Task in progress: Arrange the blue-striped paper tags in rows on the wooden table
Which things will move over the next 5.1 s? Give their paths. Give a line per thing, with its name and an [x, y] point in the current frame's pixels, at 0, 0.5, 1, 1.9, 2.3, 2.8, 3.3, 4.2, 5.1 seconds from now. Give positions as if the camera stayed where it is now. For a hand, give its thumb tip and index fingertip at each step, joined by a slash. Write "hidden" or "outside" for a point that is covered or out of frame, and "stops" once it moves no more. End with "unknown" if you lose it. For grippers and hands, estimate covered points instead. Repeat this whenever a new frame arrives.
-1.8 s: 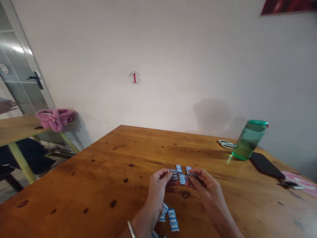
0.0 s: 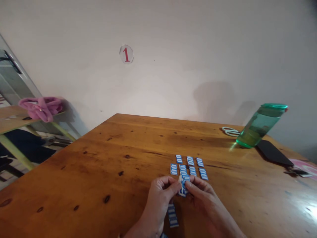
left hand: [185, 184]/[180, 191] [186, 185]/[183, 192] [182, 182]/[180, 187] [184, 182]/[181, 187] [183, 181]/[181, 188] [184, 184]/[182, 189] [183, 182]/[184, 190] [185, 184]/[188, 190] [182, 183]/[187, 188]
right hand: [185, 181]/[185, 185] [187, 182]/[187, 183] [187, 180]/[189, 183] [186, 184]/[188, 189] [185, 184]/[186, 187] [185, 182]/[189, 186] [186, 180]/[187, 183] [184, 182]/[181, 179] [184, 182]/[184, 183]

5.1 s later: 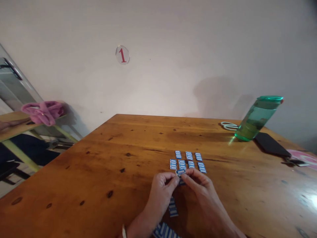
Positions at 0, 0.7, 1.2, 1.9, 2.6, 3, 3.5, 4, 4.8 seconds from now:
small stack of blue-striped paper tags: [181, 176] [200, 168] [192, 173] [179, 190] [179, 188] [180, 188] [182, 185] [177, 185] [175, 189]
left hand: [181, 176]/[186, 181] [179, 226]/[163, 184] outside/[177, 204] [168, 202]/[172, 177] [174, 223]/[177, 187] [175, 224]/[178, 186] [175, 203]/[173, 178] [177, 187]/[174, 190] [171, 186]/[172, 191]
right hand: [182, 175]/[183, 176] [200, 164]/[199, 167] [191, 168]/[192, 174] [186, 189]/[181, 195] [185, 188]/[182, 196] [185, 189]/[182, 195] [182, 185]/[181, 193] [175, 187]/[177, 194] [179, 188]/[180, 194]

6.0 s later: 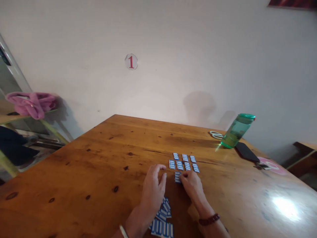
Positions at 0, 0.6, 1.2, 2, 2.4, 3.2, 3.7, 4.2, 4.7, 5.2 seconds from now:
bunch of blue-striped paper tags: [165, 209] [165, 209] [165, 209] [157, 213] [156, 215] [171, 178] [171, 173] [170, 173] [177, 175] [181, 174]
left hand: [163, 174]/[166, 170] [159, 170]/[161, 166] [158, 169]/[162, 165] [160, 170]/[163, 167] [159, 169]/[163, 167] [166, 169]/[168, 173] [173, 177]/[173, 177] [172, 174]/[171, 175] [174, 179]/[173, 184] [177, 175]/[174, 168]
right hand: [182, 176]/[180, 180] [182, 177]/[182, 173] [176, 233]/[171, 231] [167, 214]/[162, 210] [169, 216]/[160, 210] [171, 180]/[171, 174] [172, 175]/[171, 179] [172, 174]/[173, 179] [183, 169]/[182, 171] [187, 167]/[187, 169]

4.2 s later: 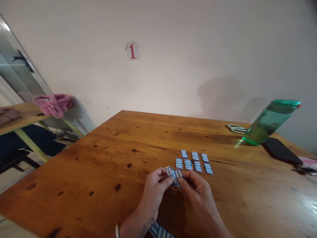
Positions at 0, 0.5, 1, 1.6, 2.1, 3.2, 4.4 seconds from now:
bunch of blue-striped paper tags: [174, 176] [182, 178] [187, 177] [187, 178] [186, 177] [181, 176] [181, 181]
left hand: [177, 177]/[176, 176] [179, 181]/[179, 187] [183, 179]/[180, 168] [186, 184]/[187, 193] [184, 183]/[186, 189] [176, 175]/[175, 165] [182, 181]/[186, 190]
right hand: [176, 177]/[178, 182] [189, 172]/[189, 174] [195, 170]/[195, 172] [192, 174]/[191, 177] [191, 174]/[191, 177] [187, 177]/[186, 181] [180, 180]/[180, 182]

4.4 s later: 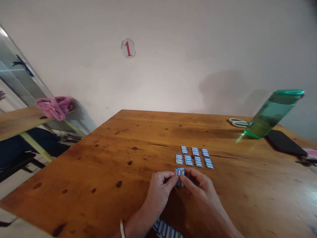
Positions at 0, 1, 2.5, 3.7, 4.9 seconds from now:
bunch of blue-striped paper tags: [180, 177] [159, 162] [162, 164] [174, 176] [168, 170]
large blue-striped paper tag: [169, 231] [164, 217] [165, 194] [176, 179] [166, 172]
left hand: [181, 176]/[185, 185] [161, 160]/[162, 161] [163, 162]/[164, 164] [177, 174]/[181, 177] [170, 167]/[171, 171]
right hand: [178, 175]/[179, 177] [178, 217]/[171, 218] [167, 192]/[169, 196] [178, 174]/[182, 182] [196, 209]/[183, 205]

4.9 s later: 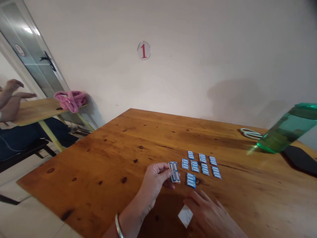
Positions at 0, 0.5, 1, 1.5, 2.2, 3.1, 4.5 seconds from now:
bunch of blue-striped paper tags: [174, 172] [175, 173] [176, 174] [174, 172] [183, 182] [186, 188] [188, 188]
large blue-striped paper tag: [175, 173] [176, 174] [177, 176] [175, 173] [184, 183] [186, 189] [188, 189]
white-backed blue-striped paper tag: [186, 216] [183, 217] hidden hidden [190, 180] [190, 184] [192, 183]
left hand: [177, 169]/[178, 173] [178, 170]/[178, 175] [178, 170]/[177, 175] [176, 169]/[172, 171] [184, 180]/[178, 180] [188, 183]/[181, 179] [192, 182]/[198, 193]
right hand: [200, 217]/[186, 210] [191, 215]/[181, 210] unknown

